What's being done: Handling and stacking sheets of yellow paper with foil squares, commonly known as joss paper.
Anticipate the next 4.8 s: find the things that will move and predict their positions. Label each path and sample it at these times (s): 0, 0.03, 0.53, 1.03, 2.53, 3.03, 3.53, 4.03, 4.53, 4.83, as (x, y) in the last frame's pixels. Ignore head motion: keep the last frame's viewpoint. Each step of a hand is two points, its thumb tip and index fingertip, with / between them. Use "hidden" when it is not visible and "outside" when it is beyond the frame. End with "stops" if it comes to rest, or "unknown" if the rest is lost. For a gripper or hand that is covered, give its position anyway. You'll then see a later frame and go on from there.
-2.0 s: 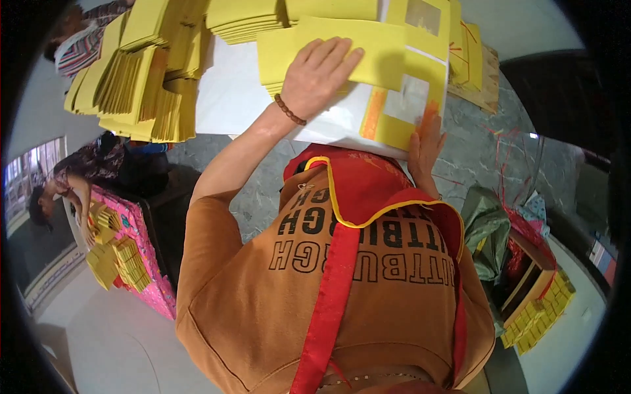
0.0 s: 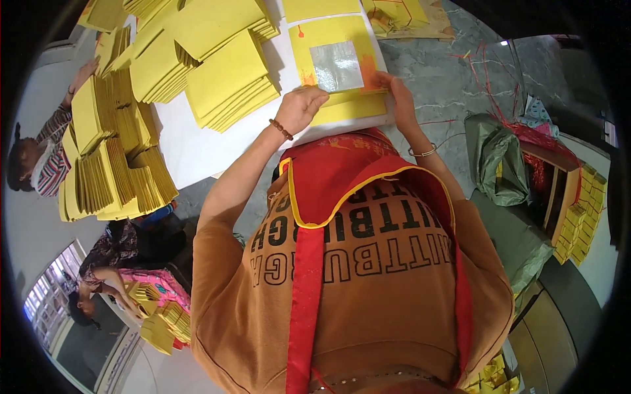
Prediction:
yellow joss paper packet: (335, 69) (335, 69) (336, 69) (337, 63) (340, 70) (338, 72) (341, 77) (256, 49) (237, 75) (233, 69)
left hand: (325, 99)/(325, 95) (325, 98)/(324, 94) (324, 94)/(323, 95) (326, 102)/(324, 97) (309, 74)/(300, 70) (344, 108)/(336, 77) (337, 97)/(342, 74) (253, 86)/(249, 53) (257, 102)/(239, 74) (248, 96)/(230, 66)
right hand: (396, 78)/(376, 74) (395, 78)/(376, 74) (397, 78)/(377, 73) (373, 94)/(372, 80) (363, 75)/(375, 56) (359, 77)/(368, 59) (360, 89)/(364, 67) (377, 80)/(377, 60) (376, 78)/(370, 63) (374, 78)/(367, 66)

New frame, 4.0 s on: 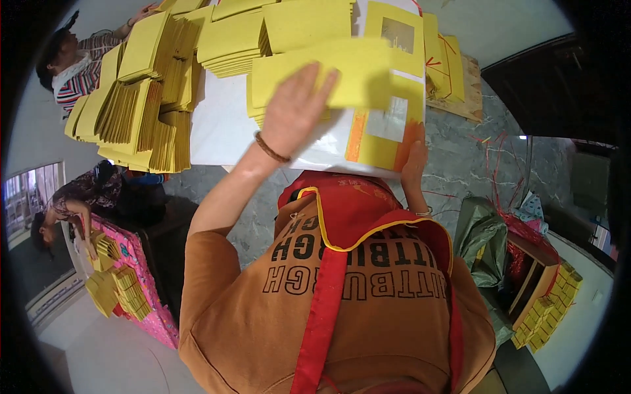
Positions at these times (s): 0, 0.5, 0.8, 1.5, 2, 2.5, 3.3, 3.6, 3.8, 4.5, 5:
yellow joss paper packet: (340, 74) (299, 86) (299, 78) (293, 75) stops
left hand: (322, 104)/(337, 76) (305, 118)/(301, 86) (301, 109)/(299, 75) (368, 165)/(377, 151) (371, 148)/(369, 146) (366, 140)/(364, 140) (367, 134)/(366, 136) (364, 150)/(370, 131) (349, 136)/(367, 127) (360, 121)/(351, 120) (359, 117)/(350, 111)
right hand: (414, 142)/(419, 125) (413, 140)/(412, 124) (411, 139)/(408, 126) (423, 145)/(411, 139) (424, 143)/(410, 138) (427, 143)/(411, 138) (409, 147)/(412, 138) (401, 149)/(406, 141) (404, 150)/(408, 137) (403, 144)/(417, 130) (401, 140)/(411, 127)

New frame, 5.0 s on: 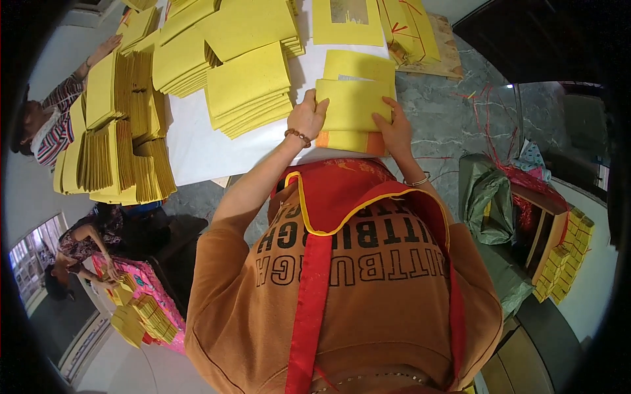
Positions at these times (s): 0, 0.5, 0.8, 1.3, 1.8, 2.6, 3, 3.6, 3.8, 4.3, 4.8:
yellow joss paper packet: (354, 105) (351, 107) (354, 113) (353, 109) (296, 64) (248, 83) (246, 83) (240, 81) stops
left hand: (325, 101)/(316, 97) (354, 127)/(357, 103) (356, 132)/(361, 106) (350, 127)/(363, 107) (274, 90)/(287, 55) (246, 114)/(248, 81) (249, 116)/(247, 77) (337, 154)/(347, 135) (337, 150)/(345, 126) (339, 125)/(336, 123) (336, 120)/(334, 121)
right hand: (374, 115)/(383, 99) (373, 117)/(382, 101) (363, 126)/(368, 106) (367, 122)/(374, 103) (387, 119)/(395, 102) (380, 120)/(388, 103) (379, 119)/(387, 102) (387, 119)/(388, 104) (385, 117)/(387, 105) (391, 106)/(385, 102) (390, 107)/(383, 104)

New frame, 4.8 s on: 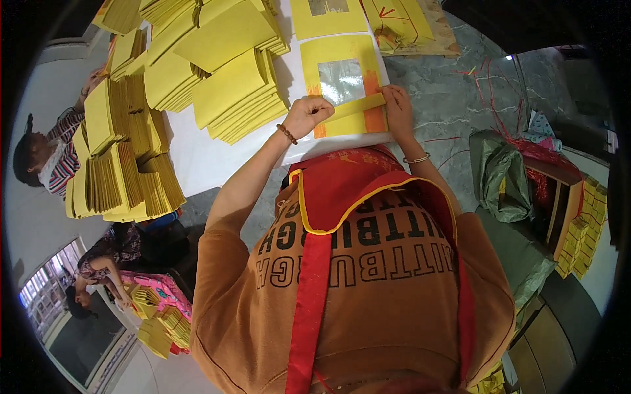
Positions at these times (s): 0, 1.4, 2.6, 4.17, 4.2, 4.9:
yellow joss paper packet: (342, 82) (347, 88) (346, 75) (341, 70) (339, 67) (216, 77)
left hand: (331, 112)/(330, 113) (317, 119)/(333, 107) (316, 80)/(308, 84) (341, 88)/(345, 73) (340, 86)/(344, 71) (186, 105)/(195, 77)
right hand: (385, 91)/(378, 89) (380, 108)/(375, 82) (365, 89)/(370, 75) (363, 110)/(374, 84) (364, 110)/(376, 83) (321, 80)/(316, 63)

